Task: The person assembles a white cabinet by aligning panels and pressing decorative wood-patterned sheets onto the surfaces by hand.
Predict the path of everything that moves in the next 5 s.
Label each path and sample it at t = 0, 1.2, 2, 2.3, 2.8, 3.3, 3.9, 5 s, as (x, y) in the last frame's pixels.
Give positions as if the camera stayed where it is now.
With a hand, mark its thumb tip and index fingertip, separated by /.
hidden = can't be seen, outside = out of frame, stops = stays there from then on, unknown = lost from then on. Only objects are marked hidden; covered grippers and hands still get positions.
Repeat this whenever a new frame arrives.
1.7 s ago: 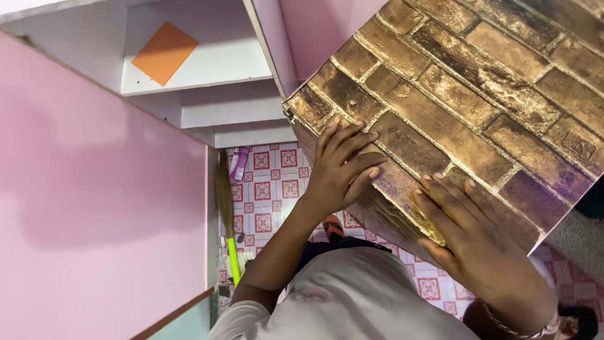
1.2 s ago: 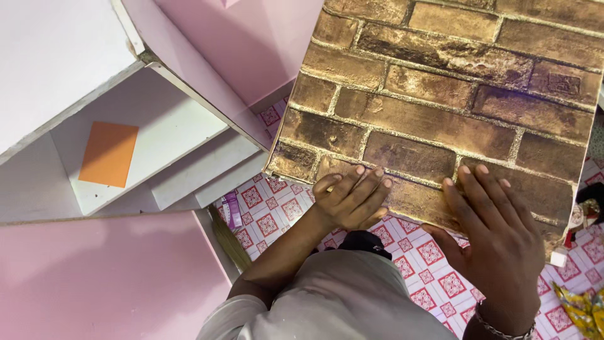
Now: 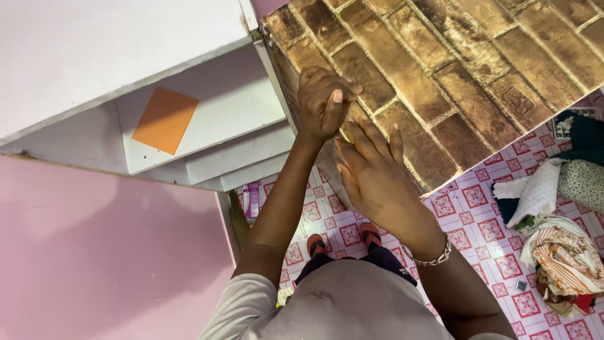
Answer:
brick-patterned shelf cabinet: (434, 80) outside outside outside outside outside outside outside
left hand: (337, 88)/(351, 98) outside/(579, 29) outside outside outside outside outside outside
right hand: (339, 168)/(338, 139) outside/(588, 44) outside outside outside outside outside outside

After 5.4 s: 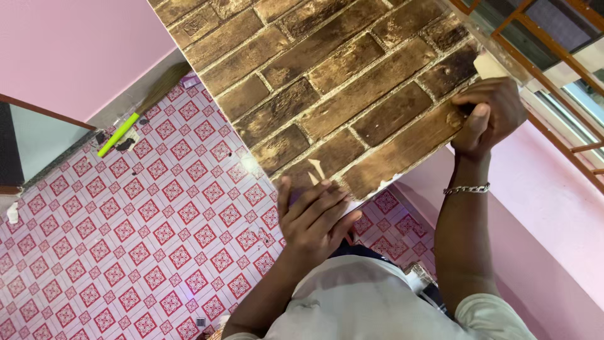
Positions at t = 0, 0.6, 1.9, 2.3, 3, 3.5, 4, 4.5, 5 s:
brick-patterned shelf cabinet: (330, 76) (373, 84) (361, 54) (359, 76) (359, 107) stops
left hand: (359, 213)/(348, 204) (390, 206)/(378, 197) (392, 197)/(376, 186) (389, 202)/(373, 193) (225, 260)/(223, 253) (154, 222)/(153, 215) (96, 123)/(97, 119) (90, 39)/(94, 39) outside
right hand: (485, 104)/(459, 102) (499, 77)/(478, 82) (517, 92)/(480, 98) (511, 89)/(477, 100) (201, 255)/(212, 259) (138, 195)/(145, 201) (74, 72)/(83, 80) outside outside

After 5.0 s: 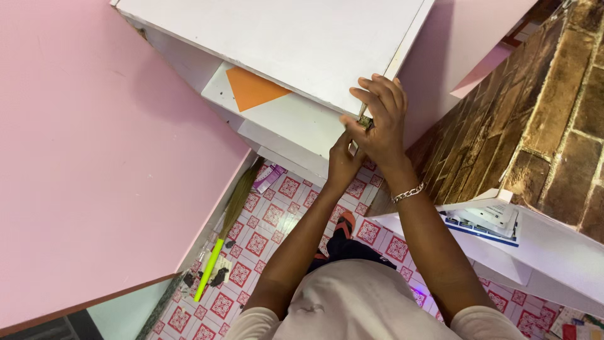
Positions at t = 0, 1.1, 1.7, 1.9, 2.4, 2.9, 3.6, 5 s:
white shelf cabinet: (288, 61) (308, 118) (277, 147) (289, 144) (278, 167) (247, 175) (248, 177) (313, 182)
left hand: (368, 147)/(356, 125) (298, 219)/(293, 204) (225, 266)/(224, 258) (225, 272)/(224, 265) (182, 266)/(174, 256) (98, 276)/(114, 271) (35, 270)/(75, 255) (172, 288)/(162, 238)
right hand: (339, 119)/(350, 94) (260, 214)/(251, 215) (174, 316)/(163, 298) (299, 211)/(305, 193) (342, 161)/(375, 148) (301, 203)/(340, 193) (243, 295)/(288, 296) outside/(301, 325)

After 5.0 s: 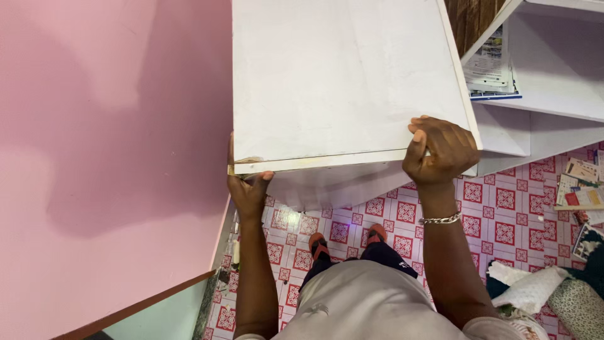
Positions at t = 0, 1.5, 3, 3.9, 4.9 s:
white shelf cabinet: (344, 85) (430, 146) (495, 234) (469, 308) (456, 313)
left hand: (273, 167)/(241, 142) (350, 179)/(344, 160) (596, 316)/(536, 311) (581, 335)/(523, 339) (541, 262)/(495, 325)
right hand: (424, 124)/(412, 128) (522, 79)/(553, 59) (483, 106)/(479, 90) (396, 186)/(389, 174) (481, 236)/(454, 234)

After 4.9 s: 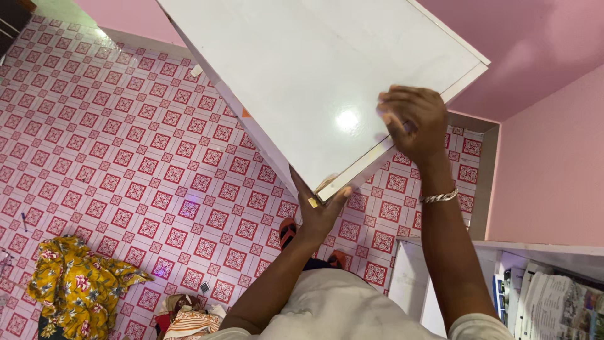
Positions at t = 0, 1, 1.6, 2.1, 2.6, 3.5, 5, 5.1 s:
white shelf cabinet: (326, 80) (228, 91) (173, 123) (163, 97) (95, 92) (119, 119) (15, 98) (1, 101)
left hand: (348, 192)/(295, 156) (168, 179)/(132, 147) (152, 158)/(149, 149) (130, 148)/(132, 141) (25, 107)/(44, 117) (87, 100)/(69, 74) (5, 186)/(16, 178) outside
right hand: (385, 109)/(383, 106) (210, 152)/(217, 155) (177, 166)/(184, 169) (227, 141)/(235, 150) (85, 169)/(102, 174) (112, 137)/(125, 139) (99, 119)/(118, 121) (83, 127)/(103, 130)

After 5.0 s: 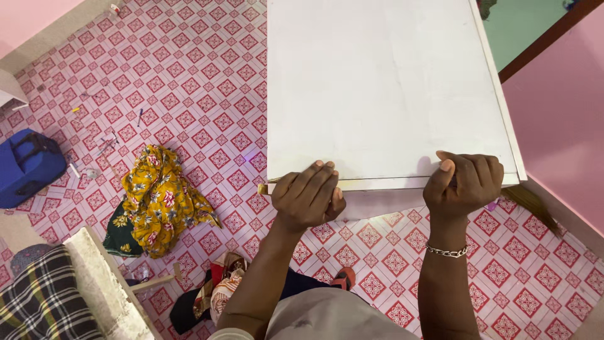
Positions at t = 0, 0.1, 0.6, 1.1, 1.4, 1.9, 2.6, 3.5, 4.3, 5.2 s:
white shelf cabinet: (382, 94) (364, 90) (245, 54) (195, 65) (202, 58) (220, 47) (185, 0) outside outside outside
left hand: (333, 181)/(331, 171) (306, 165)/(307, 160) (162, 74)/(167, 79) (136, 52)/(132, 53) (164, 38)/(150, 44) (175, 36)/(150, 11) (119, 19)/(129, 28) outside outside outside
right hand: (448, 155)/(438, 155) (423, 153)/(415, 155) (230, 124)/(236, 130) (171, 101)/(176, 108) (211, 116)/(211, 109) (230, 119)/(230, 117) (204, 88)/(213, 96) (151, 42)/(161, 51) outside outside

